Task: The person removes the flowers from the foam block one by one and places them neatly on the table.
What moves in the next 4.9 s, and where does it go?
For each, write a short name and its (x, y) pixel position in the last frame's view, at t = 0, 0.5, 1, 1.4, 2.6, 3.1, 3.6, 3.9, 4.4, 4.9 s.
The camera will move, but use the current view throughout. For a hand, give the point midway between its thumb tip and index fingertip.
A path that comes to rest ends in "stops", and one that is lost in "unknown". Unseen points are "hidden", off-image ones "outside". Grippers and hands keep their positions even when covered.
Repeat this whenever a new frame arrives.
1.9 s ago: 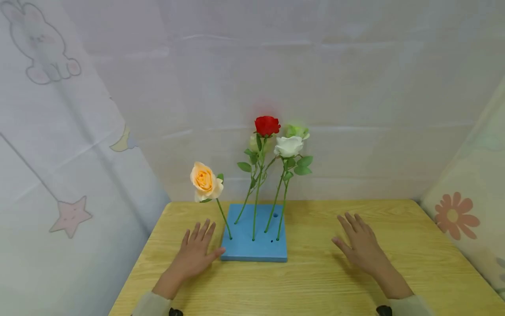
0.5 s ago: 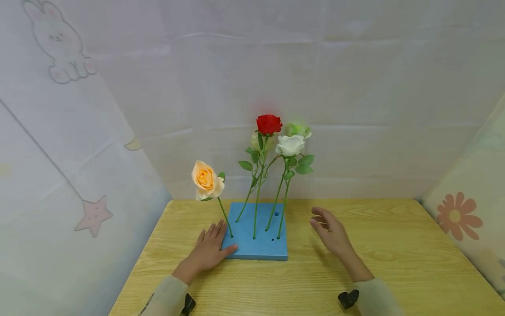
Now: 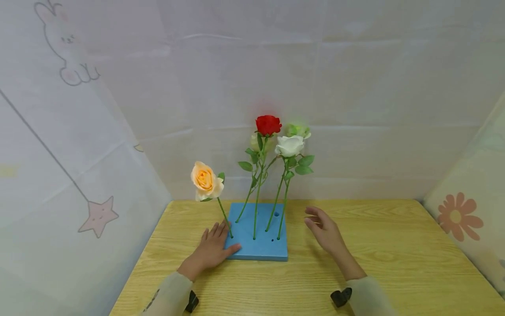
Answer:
right hand: (299, 212) (293, 211) (289, 209) (284, 209) (276, 209) stops

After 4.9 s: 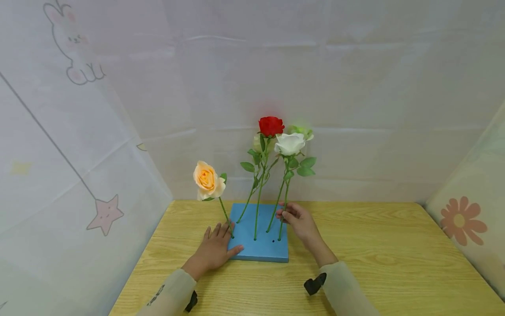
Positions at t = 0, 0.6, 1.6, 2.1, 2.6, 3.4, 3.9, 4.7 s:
white artificial rose: (288, 179) (292, 174) (307, 176) (320, 179) (331, 185) (343, 198) (346, 207) (350, 216)
right hand: (274, 209) (276, 205) (294, 204) (307, 206) (317, 210) (330, 221) (334, 227) (338, 233)

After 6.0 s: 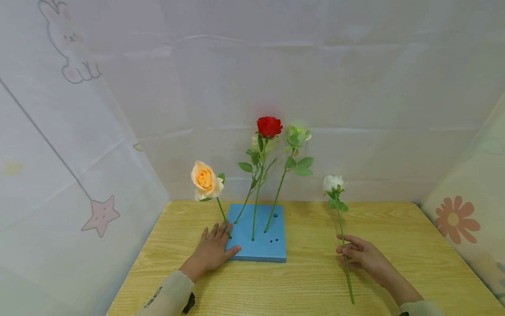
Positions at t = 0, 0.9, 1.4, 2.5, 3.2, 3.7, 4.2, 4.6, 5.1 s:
white artificial rose: (342, 232) (340, 238) (337, 240) (337, 243) (337, 244) (337, 245) (335, 244) (330, 245) (330, 245)

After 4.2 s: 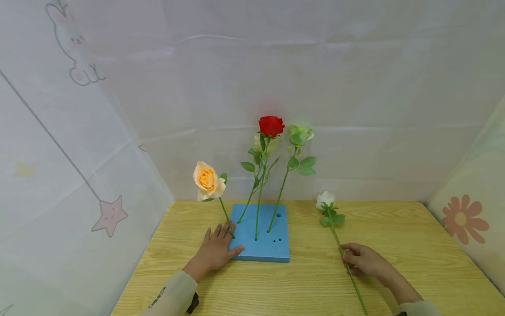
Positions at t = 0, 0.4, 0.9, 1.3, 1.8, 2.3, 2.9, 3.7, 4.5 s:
right hand: (336, 251) (335, 249) (329, 241) (320, 235) (306, 227) (295, 224) (283, 218) (269, 214) (262, 210)

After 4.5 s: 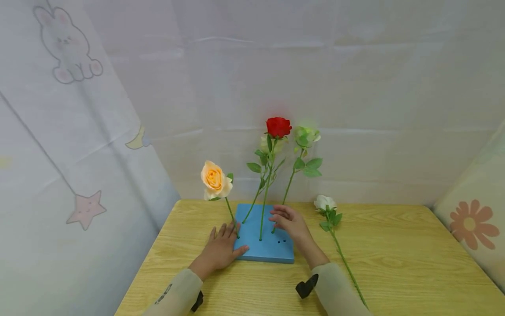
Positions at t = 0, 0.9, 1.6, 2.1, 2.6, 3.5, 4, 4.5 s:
red artificial rose: (270, 174) (270, 174) (270, 174) (267, 173) (268, 170) (272, 164) (284, 166) (290, 170)
right hand: (267, 211) (258, 208) (254, 207) (253, 208) (253, 205) (258, 203) (271, 204) (277, 207)

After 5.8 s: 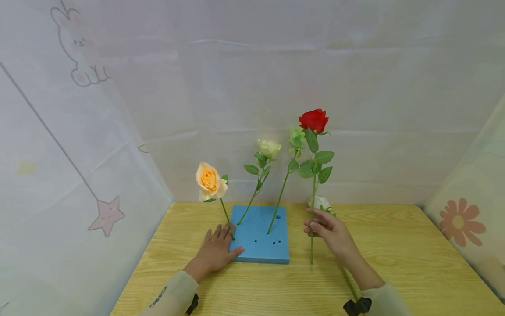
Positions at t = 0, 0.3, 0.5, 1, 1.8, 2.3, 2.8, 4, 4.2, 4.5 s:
red artificial rose: (314, 179) (321, 183) (326, 183) (334, 190) (348, 205) (353, 215) (356, 226) (368, 243) stops
right hand: (302, 217) (310, 219) (314, 220) (323, 225) (339, 235) (347, 242) (351, 248) (363, 259) stops

